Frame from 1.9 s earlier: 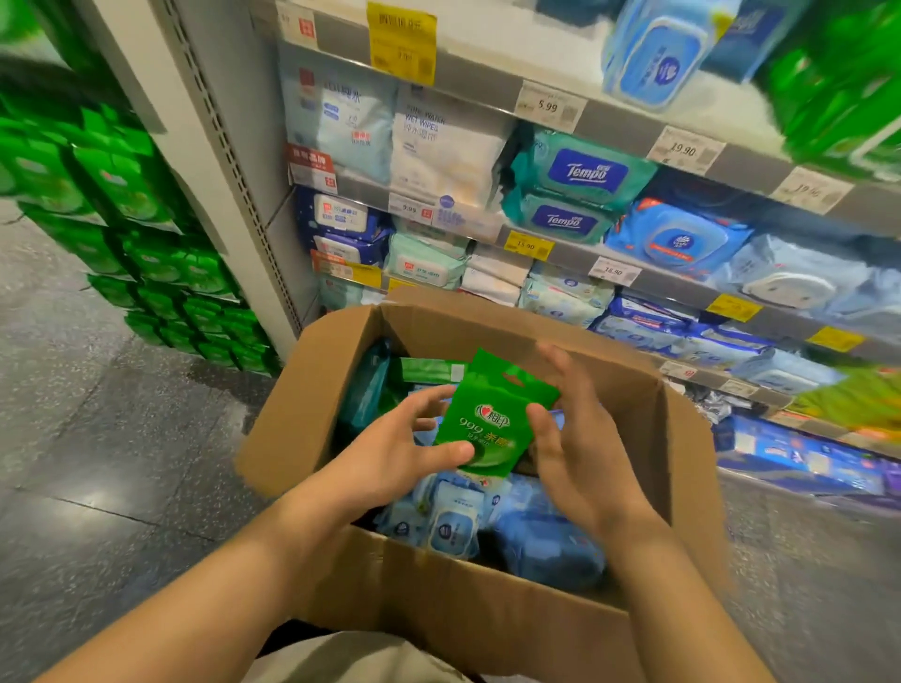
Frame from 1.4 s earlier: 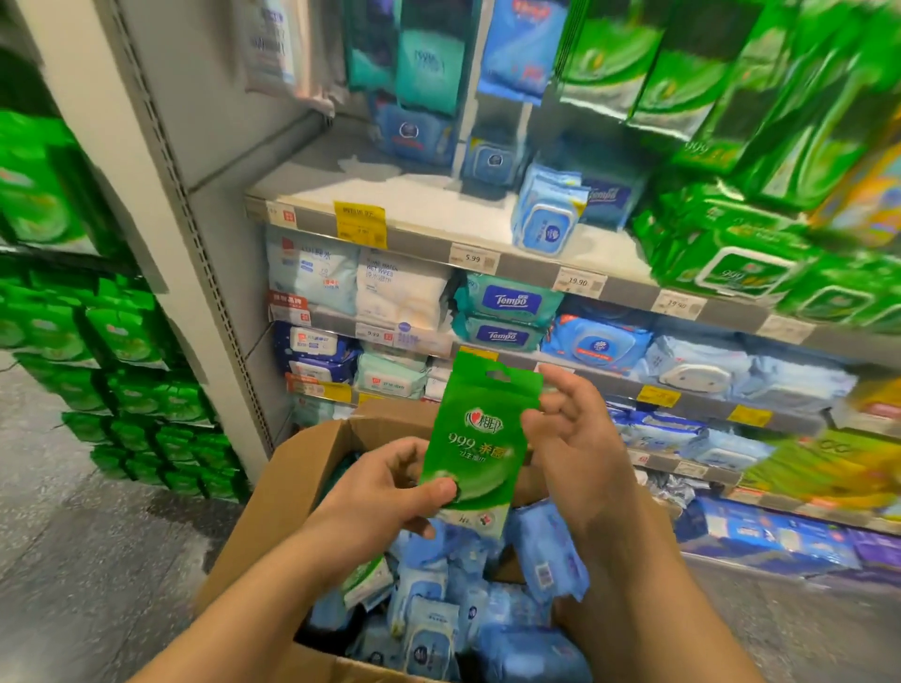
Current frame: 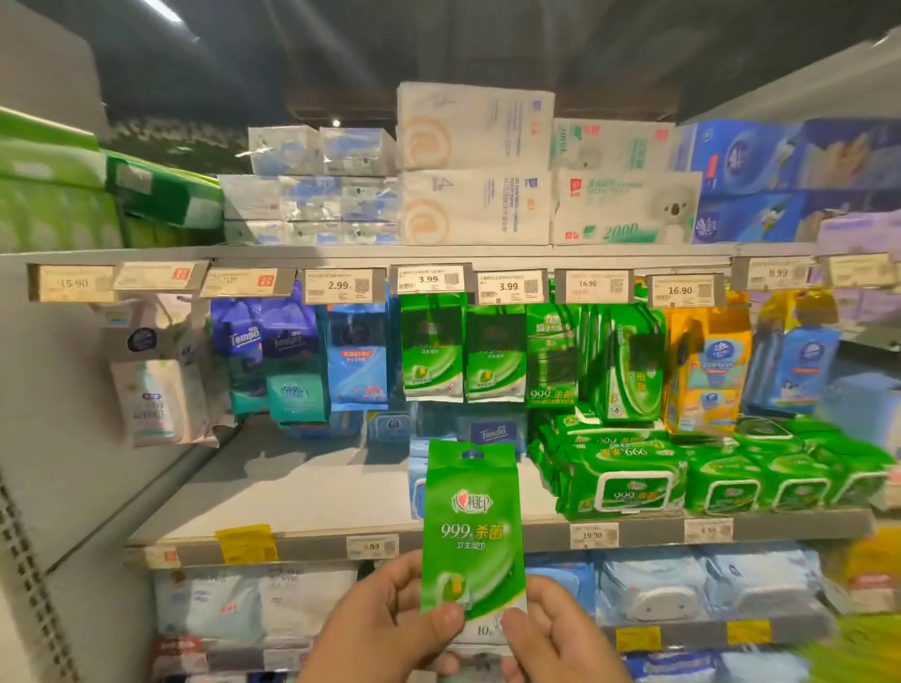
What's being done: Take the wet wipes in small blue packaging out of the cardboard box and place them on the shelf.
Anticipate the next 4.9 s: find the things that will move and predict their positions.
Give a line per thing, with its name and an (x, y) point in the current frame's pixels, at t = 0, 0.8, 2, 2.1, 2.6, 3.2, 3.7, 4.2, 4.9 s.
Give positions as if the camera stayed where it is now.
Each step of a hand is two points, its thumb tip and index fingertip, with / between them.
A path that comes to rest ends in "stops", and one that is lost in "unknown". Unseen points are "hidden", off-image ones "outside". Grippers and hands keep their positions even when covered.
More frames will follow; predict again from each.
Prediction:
small green wet wipes packet: (473, 542) (510, 374) (501, 357) stops
left hand: (469, 633)/(462, 567) (516, 398)/(513, 389) (512, 373)/(501, 367) (513, 369)/(488, 366) (507, 375)/(480, 374) (494, 406)/(493, 424) (461, 491)/(457, 511) (386, 635)/(373, 608) outside
right hand: (492, 612)/(485, 597) (549, 395)/(544, 413) (543, 371)/(532, 385) (541, 369)/(530, 384) (535, 368)/(524, 382) (530, 400)/(524, 413) (506, 462)/(501, 470) (438, 604)/(423, 605) outside

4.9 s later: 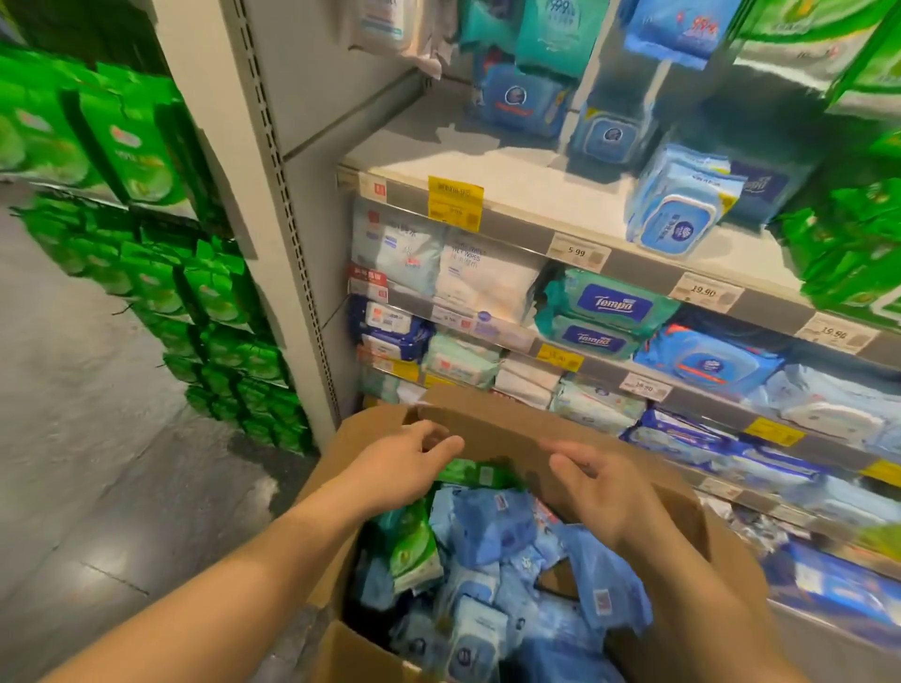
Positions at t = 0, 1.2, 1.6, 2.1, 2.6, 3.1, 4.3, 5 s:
small green wet wipes packet: (414, 546) (414, 546) (408, 523) (408, 525) (431, 551) (475, 516) (721, 385) (861, 272)
left hand: (462, 434)/(451, 432) (413, 548)/(411, 554) (400, 552)/(397, 549) (401, 549)/(387, 536) (429, 561)/(406, 553) (469, 544)/(463, 528) (649, 454)/(647, 373) (753, 340)/(785, 261)
right hand: (553, 455)/(534, 442) (436, 562)/(448, 553) (421, 555)/(422, 569) (408, 556)/(405, 564) (445, 565)/(452, 565) (496, 549)/(498, 540) (683, 453)/(679, 442) (794, 359)/(788, 352)

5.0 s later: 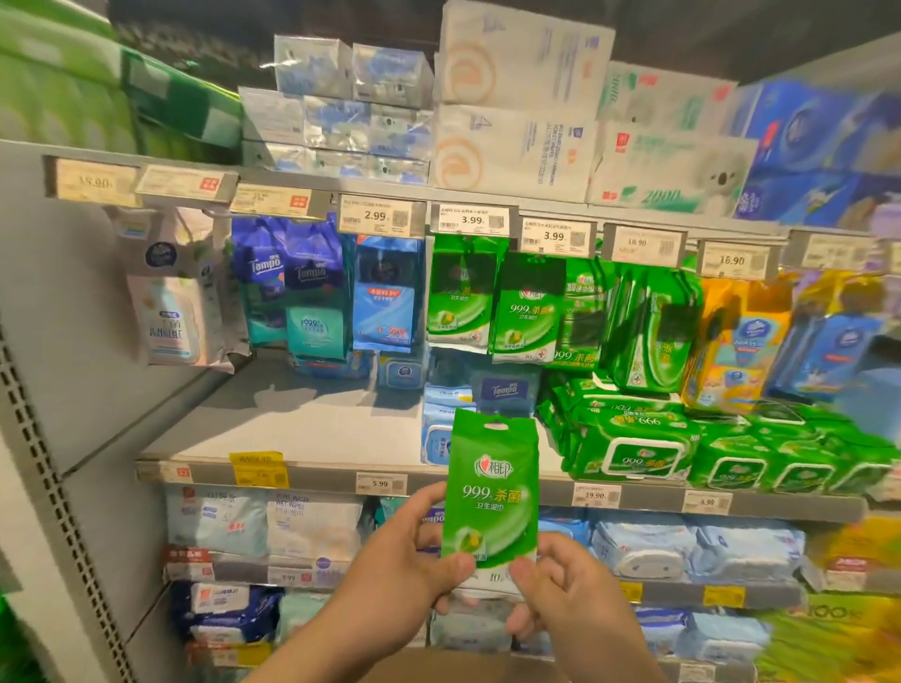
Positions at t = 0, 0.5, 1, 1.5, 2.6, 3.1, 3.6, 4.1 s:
small green wet wipes packet: (491, 500) (480, 412) (473, 342) (473, 297) (466, 292) (464, 301) stops
left hand: (469, 559)/(468, 489) (461, 444)/(456, 404) (455, 357)/(464, 340) (454, 315)/(453, 283) (449, 301)/(459, 292) (447, 312)/(449, 331) (427, 391)/(430, 401) (384, 497)/(392, 514)
right hand: (509, 562)/(505, 557) (500, 458)/(499, 455) (488, 382)/(482, 388) (491, 338)/(500, 346) (484, 314)/(479, 323) (479, 324)/(478, 338) (478, 402)/(474, 408) (461, 497)/(454, 489)

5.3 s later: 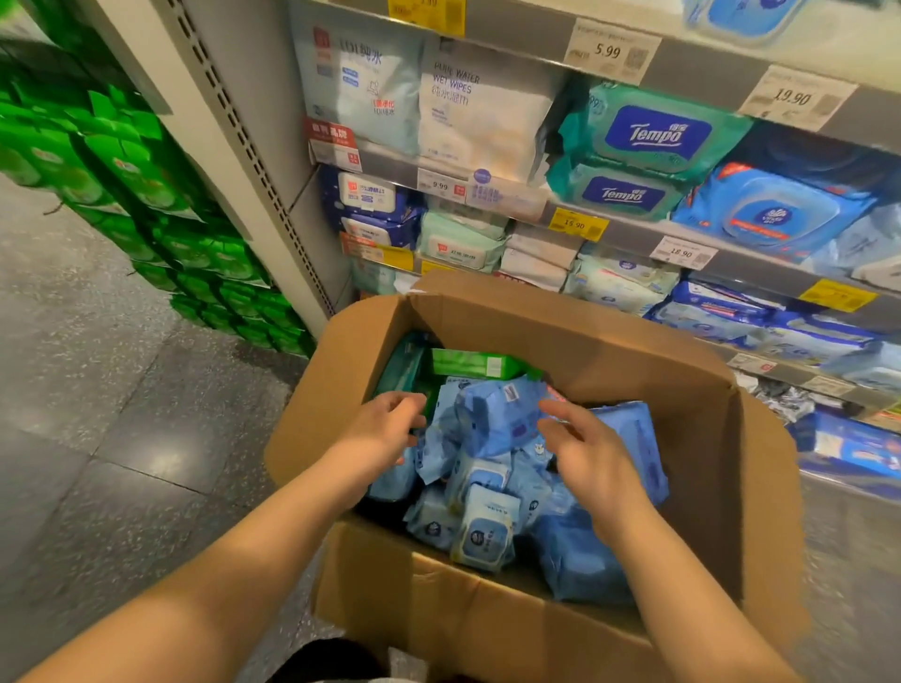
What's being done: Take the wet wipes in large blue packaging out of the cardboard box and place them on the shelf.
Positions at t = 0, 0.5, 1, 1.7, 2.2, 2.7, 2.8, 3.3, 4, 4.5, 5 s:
long green wet wipes multipack: (481, 365) (481, 365) (475, 366) (510, 341) (636, 364) outside outside hidden hidden outside outside
left hand: (419, 389)/(424, 398) (426, 390)/(431, 397) (434, 385)/(439, 390) (460, 400)/(462, 372) (613, 442)/(576, 332) outside/(888, 394) outside unknown
right hand: (547, 418)/(538, 402) (536, 401)/(540, 390) (526, 376)/(522, 363) (563, 329)/(553, 358) (710, 314)/(692, 322) outside outside unknown

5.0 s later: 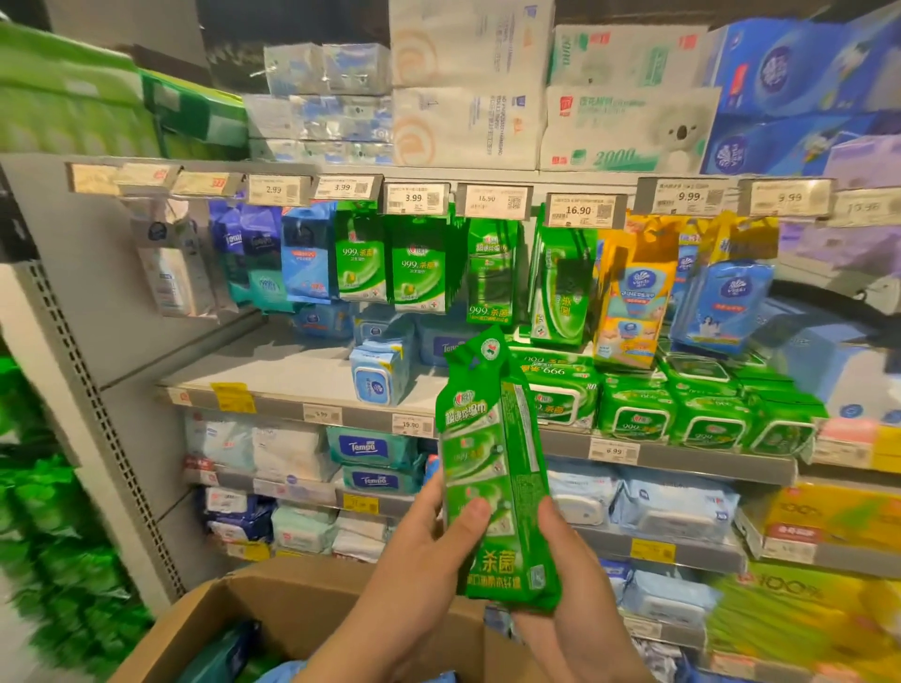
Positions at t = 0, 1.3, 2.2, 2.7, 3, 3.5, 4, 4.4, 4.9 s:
long green wet wipes multipack: (496, 472) (493, 311) (491, 284) stops
left hand: (503, 500)/(482, 459) (476, 335)/(464, 299) (476, 292)/(460, 257) (473, 285)/(465, 264) (471, 304)/(484, 317) (474, 311)/(479, 317) (478, 323)/(474, 334) (462, 391)/(451, 390) (361, 527)/(343, 506)
right hand: (524, 498)/(488, 482) (495, 324)/(495, 324) (496, 289)/(490, 287) (496, 279)/(489, 290) (496, 276)/(513, 283) (493, 293)/(518, 306) (504, 339)/(510, 347) (495, 374)/(492, 359) (402, 515)/(404, 483)

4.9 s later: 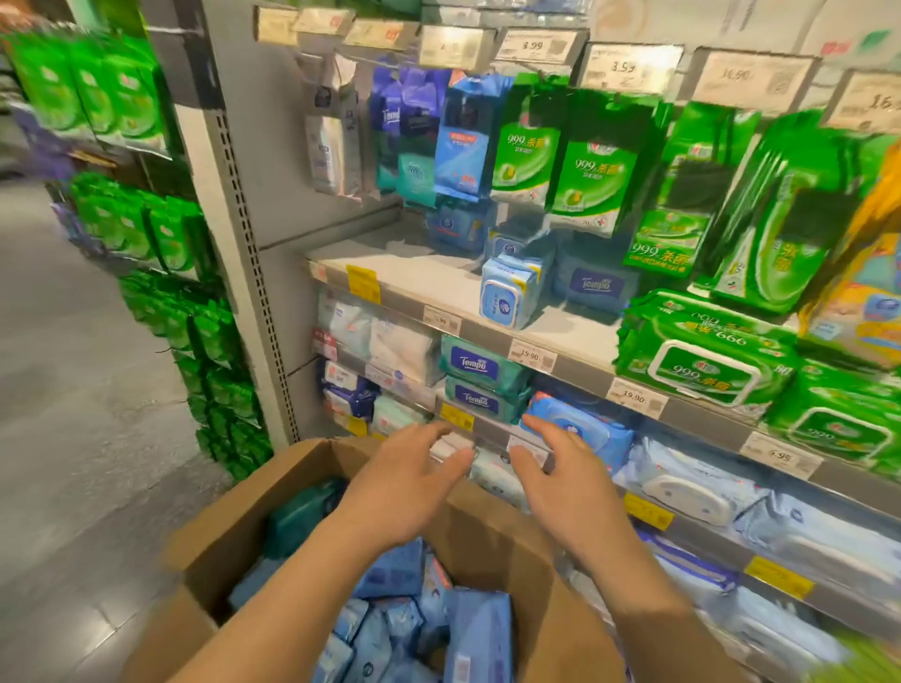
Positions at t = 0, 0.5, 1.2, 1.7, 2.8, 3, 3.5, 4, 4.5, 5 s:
blue and teal Tempo wipes pack: (303, 515) (303, 515) (303, 515) (303, 515) (300, 498) (298, 508) (328, 471) (341, 420) (320, 347) (261, 310)
left hand: (469, 444)/(452, 417) (239, 535)/(255, 525) (248, 534)/(259, 552) (275, 514)/(275, 510) (276, 515)/(274, 501) (270, 514)/(267, 500) (300, 471)/(320, 475) (319, 432)/(331, 405) (276, 353)/(310, 354) (202, 319)/(242, 313)
right hand: (512, 447)/(519, 414) (355, 571)/(377, 525) (365, 586)/(381, 552) (319, 552)/(324, 540) (288, 506)/(309, 519) (299, 521)/(296, 524) (336, 495)/(309, 481) (334, 429)/(336, 423) (300, 375)/(319, 356) (243, 336)/(268, 328)

